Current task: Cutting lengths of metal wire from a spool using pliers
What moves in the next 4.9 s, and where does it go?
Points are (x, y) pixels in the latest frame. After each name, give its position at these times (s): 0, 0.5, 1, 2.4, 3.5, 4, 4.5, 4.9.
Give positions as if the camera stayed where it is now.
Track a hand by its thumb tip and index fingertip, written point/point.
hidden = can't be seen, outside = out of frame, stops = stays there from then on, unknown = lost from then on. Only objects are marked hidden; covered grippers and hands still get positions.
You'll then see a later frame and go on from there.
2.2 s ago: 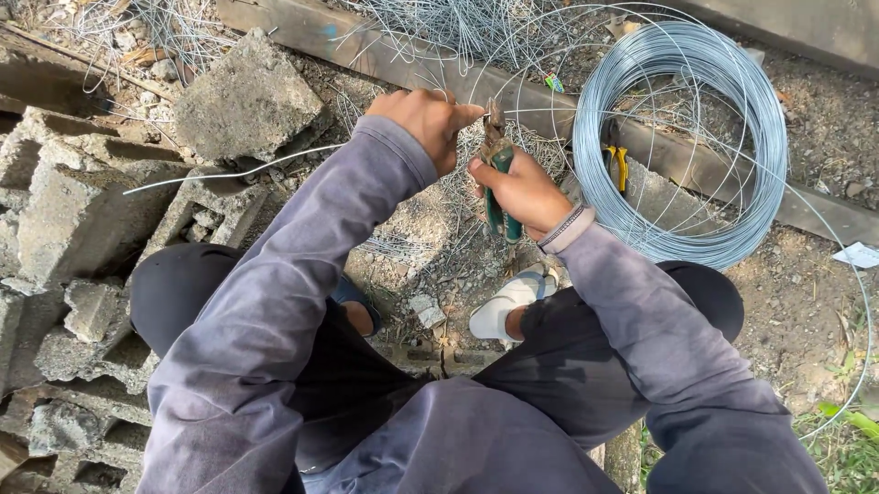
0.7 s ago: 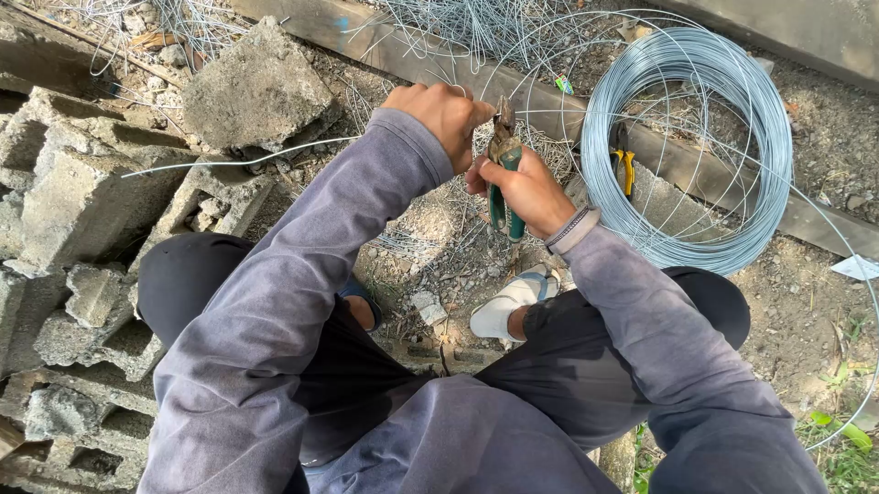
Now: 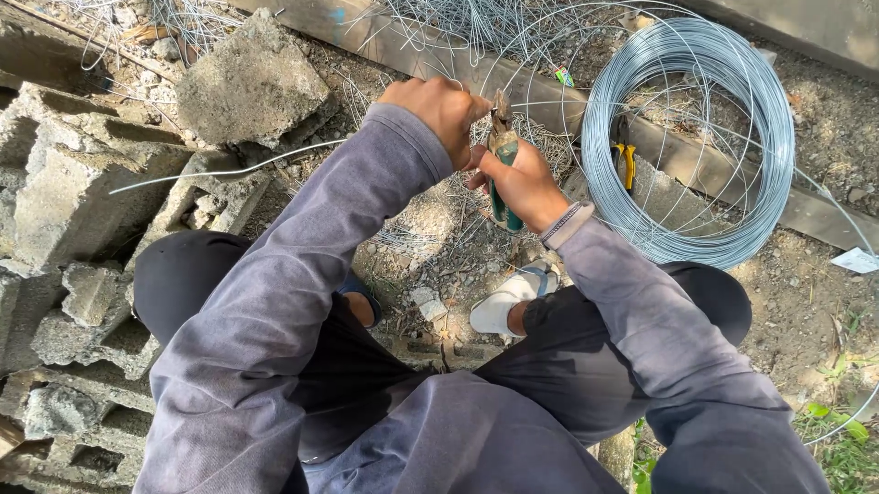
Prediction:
green-handled cutting pliers: (503, 158) (495, 167) (494, 170) (492, 144) (494, 147) (494, 148) (490, 150) (486, 150)
length of metal wire: (308, 148) (295, 161) (295, 159) (290, 128) (282, 140) (284, 131) (243, 96) (245, 93)
left hand: (463, 148)/(462, 127) (462, 168)/(451, 143) (459, 164)/(452, 142) (422, 107)/(458, 80) (433, 122)/(446, 108) (427, 125)/(446, 106) (418, 109)/(451, 93) (418, 114)/(442, 96)
right hand: (478, 155)/(478, 161) (470, 183)/(473, 181) (470, 185)/(473, 185) (475, 180)/(465, 165) (463, 174)/(476, 187) (466, 174)/(484, 183) (463, 181)/(478, 188) (464, 176)/(470, 183)

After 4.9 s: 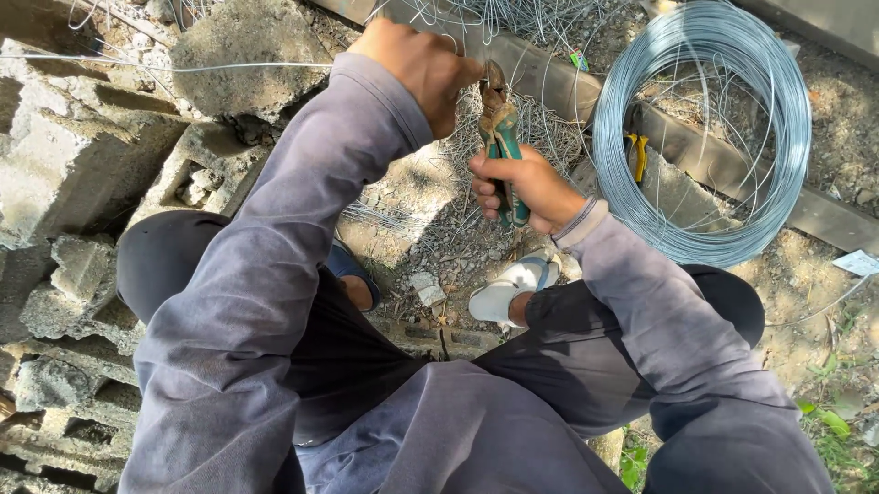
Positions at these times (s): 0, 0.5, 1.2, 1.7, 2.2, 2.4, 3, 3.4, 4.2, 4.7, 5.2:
green-handled cutting pliers: (501, 137) (521, 125) (573, 108) (598, 103) (599, 111) (615, 105) (612, 102) (588, 109) (560, 108) (560, 73) outside
length of metal wire: (250, 65) (257, 61) (287, 95) (495, 145) (506, 159) (512, 150) (507, 144) (504, 172) (300, 153) (298, 162) hidden
left hand: (433, 95)/(458, 77) (431, 83)/(462, 71) (447, 78)/(457, 75) (485, 157)/(478, 158) (522, 184)/(514, 165) (528, 173)/(519, 166) (517, 170)/(506, 165) (520, 194)/(507, 189) (368, 178)/(364, 181) (377, 200)/(366, 193) (419, 155)/(424, 141)
right hand: (477, 163)/(483, 171) (501, 141)/(504, 159) (543, 169)/(498, 103) (550, 167)/(526, 87) (542, 167)/(528, 94) (551, 154)/(539, 97) (554, 167)/(538, 90) (539, 171)/(521, 106) (609, 92)/(619, 111) (545, 89)/(554, 73) (602, 16)/outside

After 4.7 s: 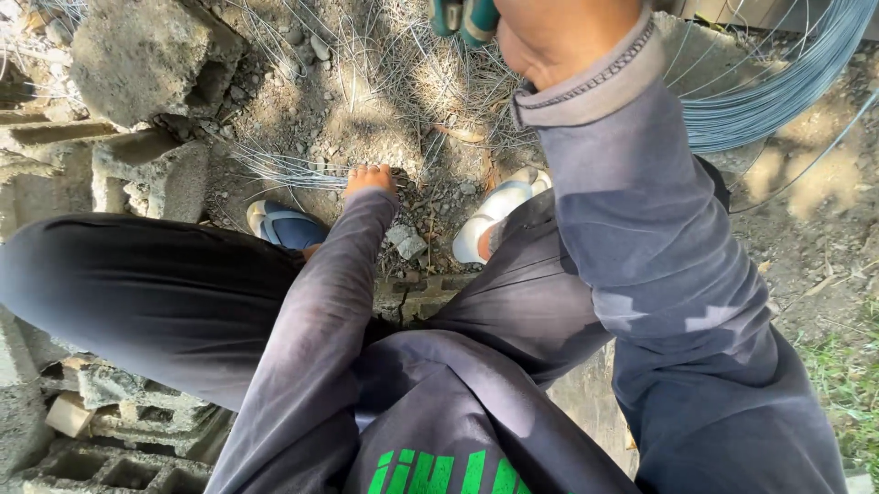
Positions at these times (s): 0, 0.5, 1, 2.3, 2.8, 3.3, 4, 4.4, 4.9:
green-handled cutting pliers: (464, 16) outside outside outside outside outside (545, 14) (563, 43) outside
length of metal wire: hidden hidden hidden hidden hidden outside (328, 21) (437, 32) outside
left hand: (395, 184)/(384, 179) (396, 140)/(397, 123) (826, 109)/(850, 98) outside (376, 21)/(308, 15) (185, 30)/(192, 123) (198, 53)/(179, 99) (358, 67)/(330, 116) (337, 82)/(319, 153)
right hand: (456, 43)/(454, 21) outside outside (459, 112)/(413, 96) (543, 57)/outside outside outside (582, 7)/outside outside

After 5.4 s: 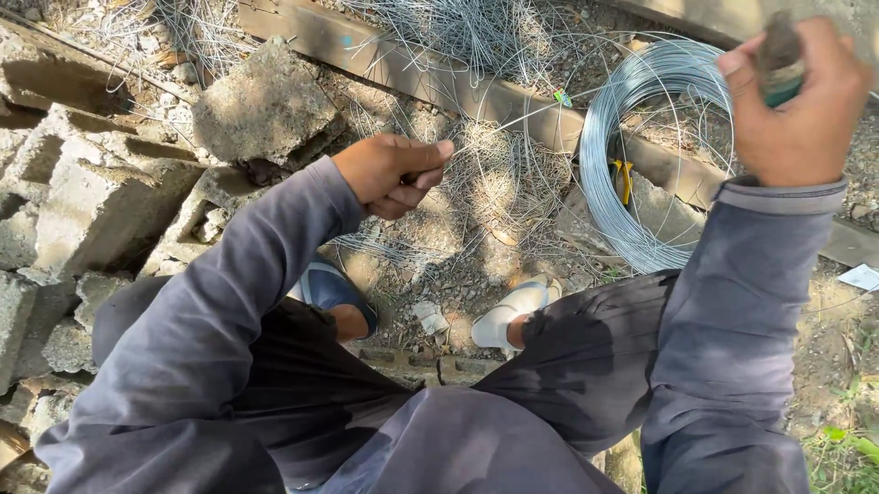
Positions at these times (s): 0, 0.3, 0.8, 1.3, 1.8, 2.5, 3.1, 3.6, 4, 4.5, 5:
green-handled cutting pliers: (780, 62) (759, 74) (821, 57) (636, 85) (606, 106) (577, 101) (489, 214) (493, 179) (502, 172) (502, 160) (501, 157)
length of metal wire: (522, 118) (510, 153) (522, 140) (509, 104) (504, 117) (478, 112) (415, 91) (392, 126) (390, 126) (393, 135) (395, 137)
left hand: (446, 146)/(417, 183) (452, 178)/(410, 210) (436, 166)/(383, 191) (456, 119)/(425, 168) (466, 126)/(435, 177) (460, 122)/(452, 143) (411, 104)/(440, 74) (413, 114)/(452, 74) (418, 106)/(455, 74) (423, 119)/(462, 101) (421, 124)/(463, 107)
right hand: (721, 53)/(751, 55) (701, 68)/(733, 70) (757, 51)/(785, 55) (605, 78)/(633, 77) (585, 102)/(601, 92) (559, 106)/(573, 93) (471, 211)/(464, 200) (483, 196)/(456, 165) (511, 219)/(472, 141) (503, 194)/(481, 138) (504, 183)/(482, 143)

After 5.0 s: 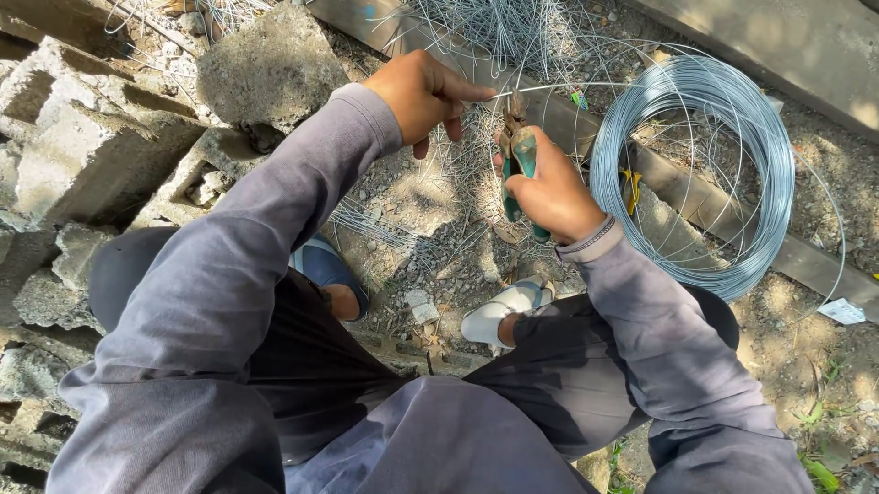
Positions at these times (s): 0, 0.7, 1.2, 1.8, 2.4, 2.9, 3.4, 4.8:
green-handled cutting pliers: (519, 159) (526, 150) (564, 120) (565, 118) (549, 129) (550, 128) (557, 124) (520, 135)
length of metal wire: (419, 123) (422, 127) (414, 117) (420, 113) (419, 105) (421, 106) (419, 109) (400, 131)
left hand: (448, 115)/(492, 104) (454, 124)/(497, 110) (421, 4)/(456, 85) (456, 45)/(467, 95) (460, 84)/(429, 121) (459, 85)/(429, 126) (456, 87)/(424, 129) (455, 110)/(489, 90)
right hand: (518, 186)/(502, 143) (504, 158)/(511, 145) (537, 122)/(527, 132) (537, 110)/(535, 156) (529, 163)/(523, 148) (536, 166)/(528, 140) (544, 159)/(540, 139) (508, 162)/(509, 148)

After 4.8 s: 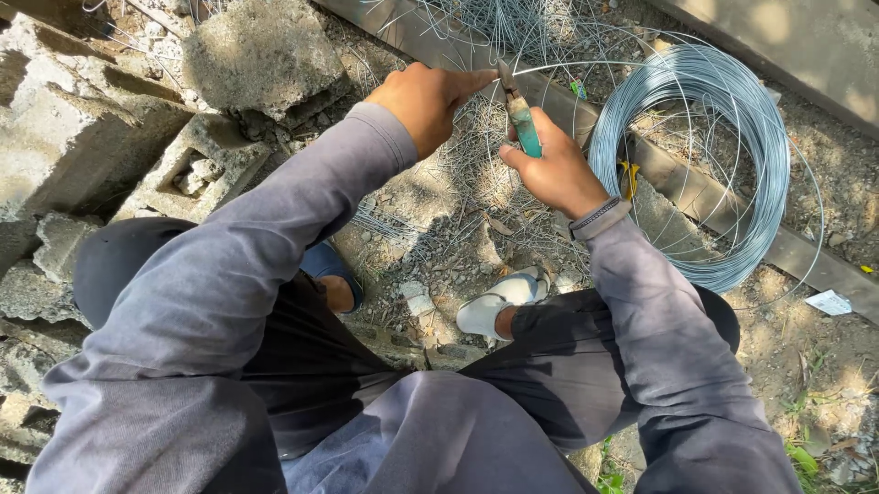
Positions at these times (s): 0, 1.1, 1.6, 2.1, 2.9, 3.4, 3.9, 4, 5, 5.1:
green-handled cutting pliers: (522, 123) (525, 122) (519, 127) (519, 128) (604, 72) hidden hidden hidden (709, 62) (714, 72)
length of metal wire: (398, 117) (400, 116) (399, 116) (389, 101) (329, 91) (309, 168) (312, 159) (311, 158) hidden hidden
left hand: (456, 96)/(492, 76) (451, 100)/(497, 76) (447, 104)/(489, 82) (428, 105)/(484, 78) (419, 161)/(451, 157) (381, 216)/(379, 220) (376, 208)/(380, 198) (383, 202)/(390, 187) (533, 81)/(516, 65) (548, 73)/(531, 57)
right hand: (509, 152)/(510, 137) (497, 157)/(511, 154) (490, 150)/(508, 161) (497, 142)/(512, 166) (576, 75)/(586, 87) unknown

